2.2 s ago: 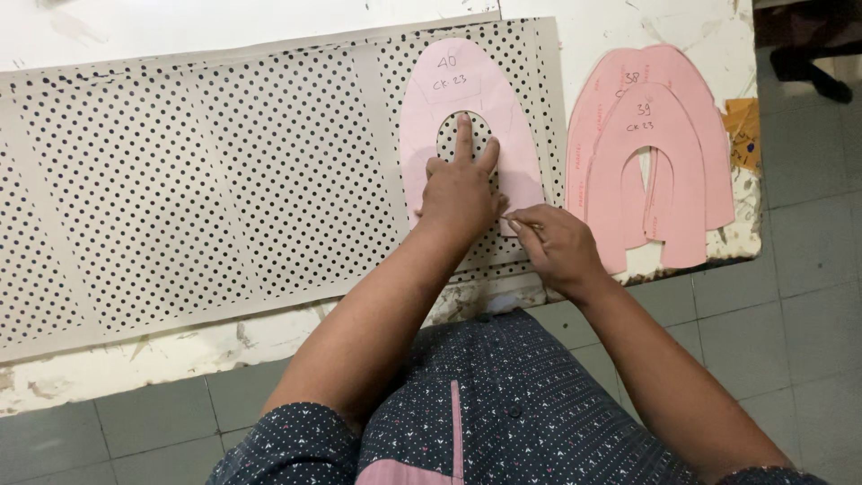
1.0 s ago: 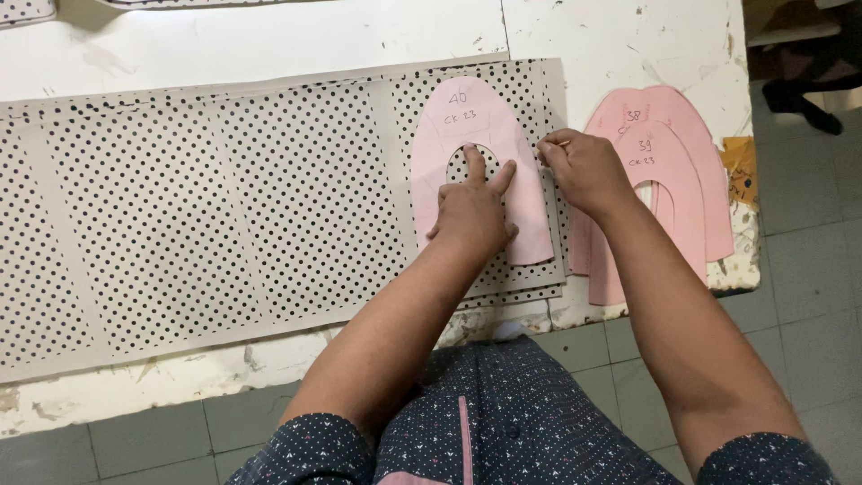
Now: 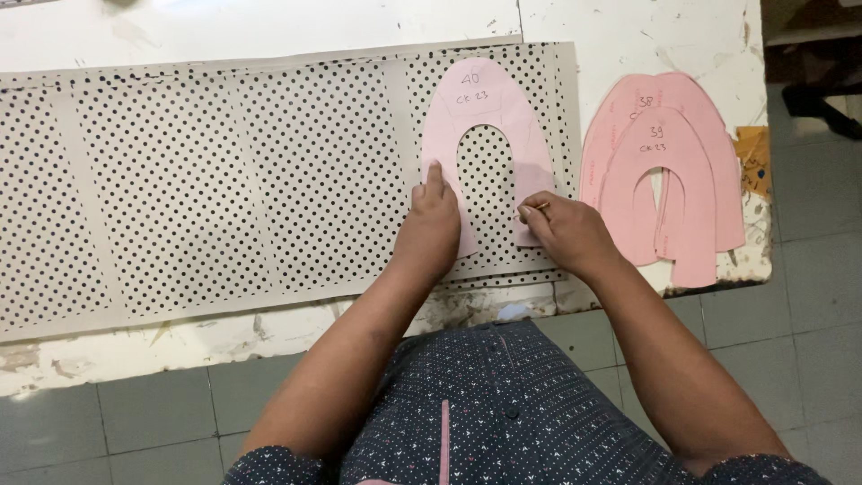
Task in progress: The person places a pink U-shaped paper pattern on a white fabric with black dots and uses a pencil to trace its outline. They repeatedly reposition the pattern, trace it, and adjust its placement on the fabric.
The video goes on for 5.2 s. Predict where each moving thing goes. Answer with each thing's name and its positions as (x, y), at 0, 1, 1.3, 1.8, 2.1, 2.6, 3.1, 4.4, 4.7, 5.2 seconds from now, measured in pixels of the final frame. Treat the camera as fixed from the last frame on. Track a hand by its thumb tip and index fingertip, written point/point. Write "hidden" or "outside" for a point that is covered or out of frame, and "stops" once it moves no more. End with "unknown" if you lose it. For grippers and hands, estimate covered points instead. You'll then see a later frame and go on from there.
pink U-shaped paper pattern marked 40: (478, 113) (466, 103) (461, 102) (465, 104) (467, 110) (467, 114) (464, 114) (472, 111) (472, 108) (446, 96)
thin gold pencil: (536, 206) (509, 105) (491, 97) (466, 178) (485, 232) (493, 253) (451, 263) (424, 203) (419, 167) (424, 75)
left hand: (436, 222)/(439, 187) (436, 210)/(431, 188) (436, 208)/(432, 188) (429, 211)/(432, 185) (441, 234)/(434, 186) (444, 249)/(435, 189) (443, 252)/(433, 189) (473, 255)/(472, 239) (470, 233)/(466, 215) (448, 196)/(429, 146)
right hand: (524, 210)/(525, 210) (499, 106)/(499, 110) (477, 100)/(479, 102) (460, 182)/(460, 177) (477, 237)/(477, 231) (486, 257)/(484, 250) (445, 269)/(439, 261) (414, 220)/(417, 216) (409, 175)/(414, 173) (408, 83)/(411, 81)

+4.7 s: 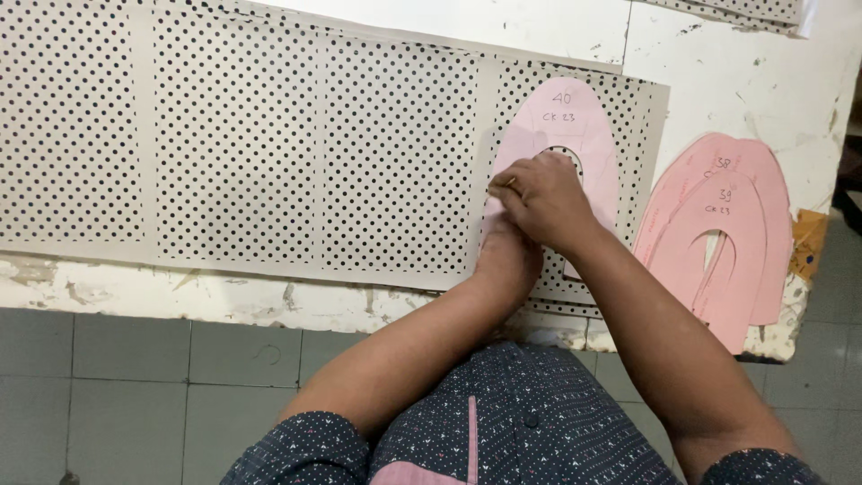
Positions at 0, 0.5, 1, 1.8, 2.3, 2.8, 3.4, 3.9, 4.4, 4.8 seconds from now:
pink U-shaped paper pattern marked 40: (558, 133) (546, 119) (569, 132) (297, 189) (219, 133) (231, 111) (237, 93) stops
thin gold pencil: (505, 186) (538, 96) (635, 243) (696, 303) (635, 302) (649, 240) (617, 88) (600, 58) stops
left hand: (522, 257)/(520, 237) (520, 220)/(513, 165) (502, 249)/(484, 221) (328, 328)/(315, 307) (214, 271)/(214, 258) (219, 240)/(193, 226) (233, 215)/(199, 206) (235, 208)/(203, 202) stops
right hand: (493, 192)/(497, 190) (520, 99)/(521, 98) (626, 240)/(634, 221) (680, 315)/(669, 299) (620, 303)/(602, 292) (650, 234)/(621, 232) (596, 82)/(598, 73) (572, 51)/(580, 49) stops

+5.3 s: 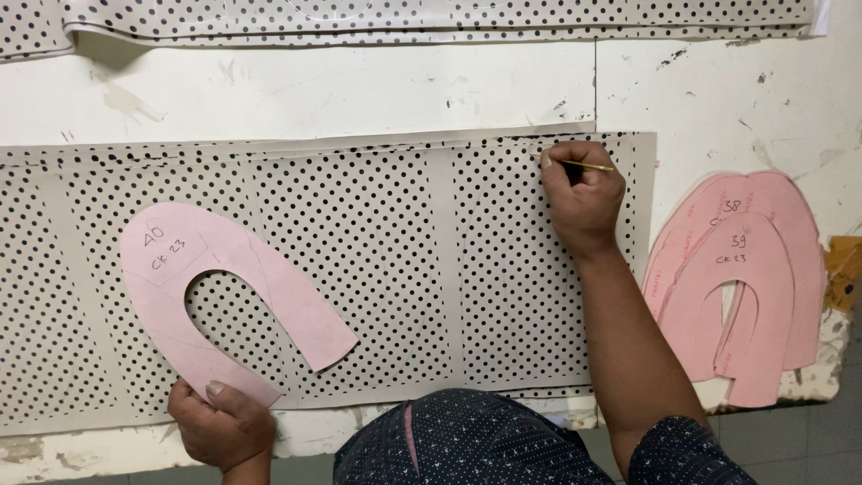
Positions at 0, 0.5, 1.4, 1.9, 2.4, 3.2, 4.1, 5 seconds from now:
pink U-shaped paper pattern marked 40: (194, 259) (194, 258) (191, 260) (172, 295) (27, 364) (24, 315) (30, 313) (22, 312)
thin gold pencil: (580, 163) (584, 166) (605, 158) (515, 355) (392, 474) (347, 462) (336, 468) (345, 466)
left hand: (218, 384)/(186, 384) (218, 384)/(186, 382) (215, 386)/(183, 383) (199, 419)/(170, 407) outside/(5, 473) outside outside outside
right hand: (547, 160)/(553, 157) (551, 158)/(556, 156) (572, 151)/(580, 147) (481, 354)/(484, 346) (362, 465)/(369, 456) (324, 437)/(331, 439) (316, 442)/(317, 447) (325, 446)/(331, 447)

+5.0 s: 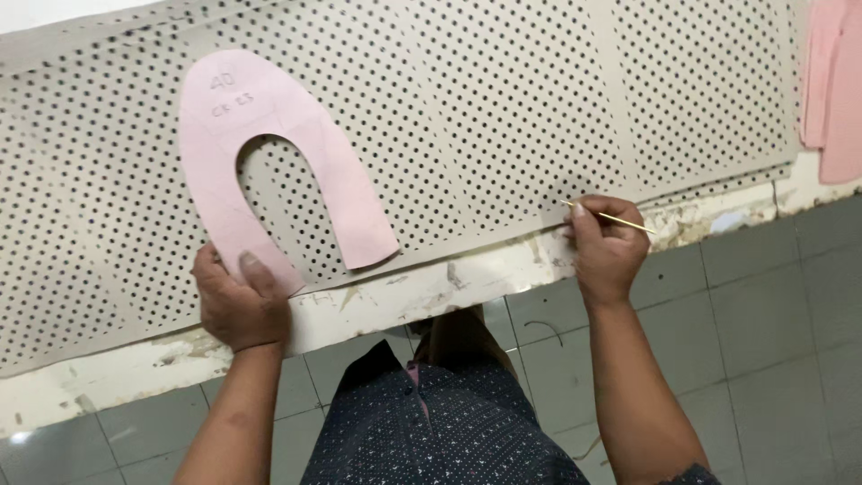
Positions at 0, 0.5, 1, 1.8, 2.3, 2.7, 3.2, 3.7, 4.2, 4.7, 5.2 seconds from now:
pink U-shaped paper pattern marked 40: (252, 121) (244, 106) (243, 100) (240, 97) (243, 98) (233, 96) (174, 132) outside outside outside outside
thin gold pencil: (610, 217) (452, 42) outside outside outside outside (322, 207) (218, 321) (189, 314) (183, 319) (176, 322)
left hand: (250, 257)/(213, 242) (261, 241)/(200, 225) (257, 231)/(197, 219) (250, 223)/(190, 215) (251, 224)/(196, 217) (249, 230)/(188, 218) (165, 279)/(146, 253) outside outside outside outside
right hand: (579, 208)/(587, 206) (418, 53)/(420, 43) outside outside outside outside (290, 213)/(296, 204) (189, 317)/(193, 309) (163, 318)/(164, 313) (161, 318)/(160, 313) (157, 319)/(151, 317)

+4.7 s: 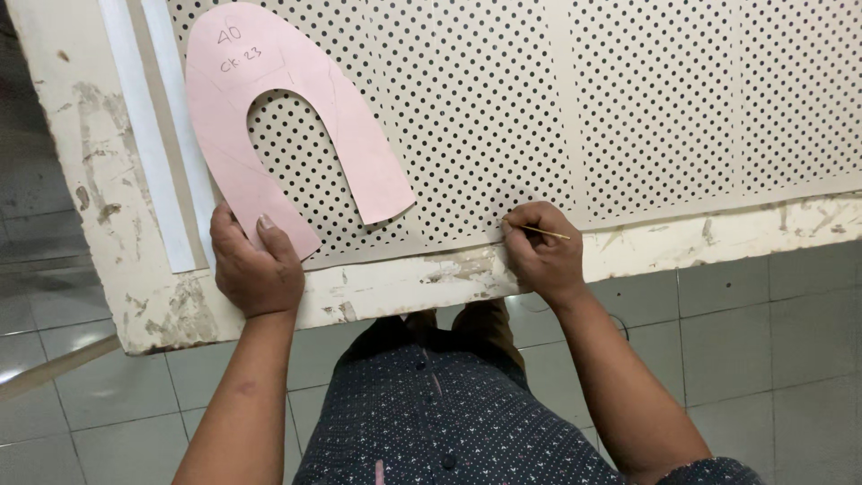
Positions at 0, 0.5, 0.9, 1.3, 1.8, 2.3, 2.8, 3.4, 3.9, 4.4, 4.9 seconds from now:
pink U-shaped paper pattern marked 40: (261, 75) (260, 76) (266, 76) (263, 70) (181, 26) (197, 32) (201, 31) (201, 30) (218, 23) (185, 34) (177, 27)
thin gold pencil: (539, 230) (537, 232) (557, 217) (558, 209) (393, 66) outside outside outside (311, 59) (298, 132) (252, 113)
left hand: (266, 222)/(222, 204) (265, 222)/(220, 203) (279, 218)/(224, 201) (265, 214)/(211, 194) (148, 156)/(99, 132) (146, 147)/(107, 125) (153, 149)/(110, 126) (147, 148)/(106, 125) (154, 165)/(111, 132) (203, 260)/(142, 204) outside
right hand: (507, 229)/(514, 223) (508, 228)/(511, 225) (524, 218)/(530, 215) (530, 214)/(534, 209) (359, 73)/(365, 65) outside outside outside (294, 95)/(311, 89) (280, 165)/(307, 142) (242, 115)/(290, 93)

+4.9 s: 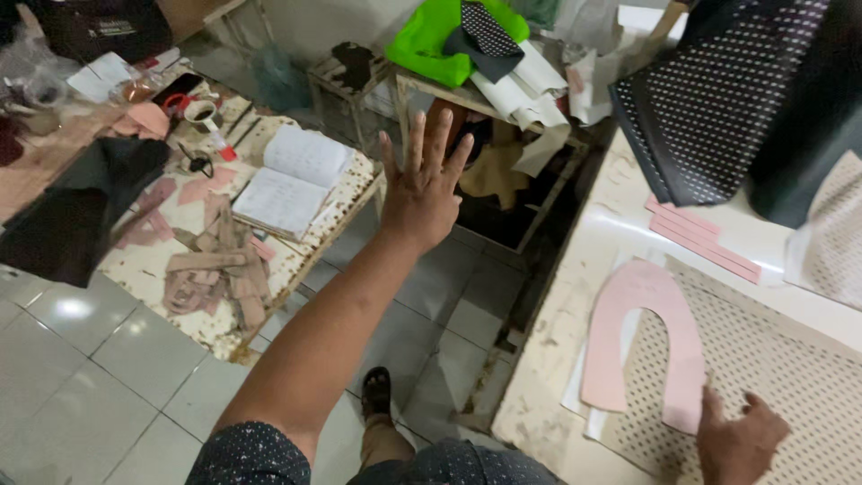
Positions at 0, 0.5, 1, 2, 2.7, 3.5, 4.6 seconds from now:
pink U-shaped paper pattern marked 40: (642, 295) (642, 295) (642, 295) (642, 295) (642, 295) (642, 295) (614, 269)
left hand: (456, 196)/(472, 135) (411, 116)/(413, 62) outside outside outside outside (580, 222)/(619, 205)
right hand: (707, 380)/(757, 393) (427, 144)/(440, 109) outside outside outside outside (583, 291)/(611, 290)

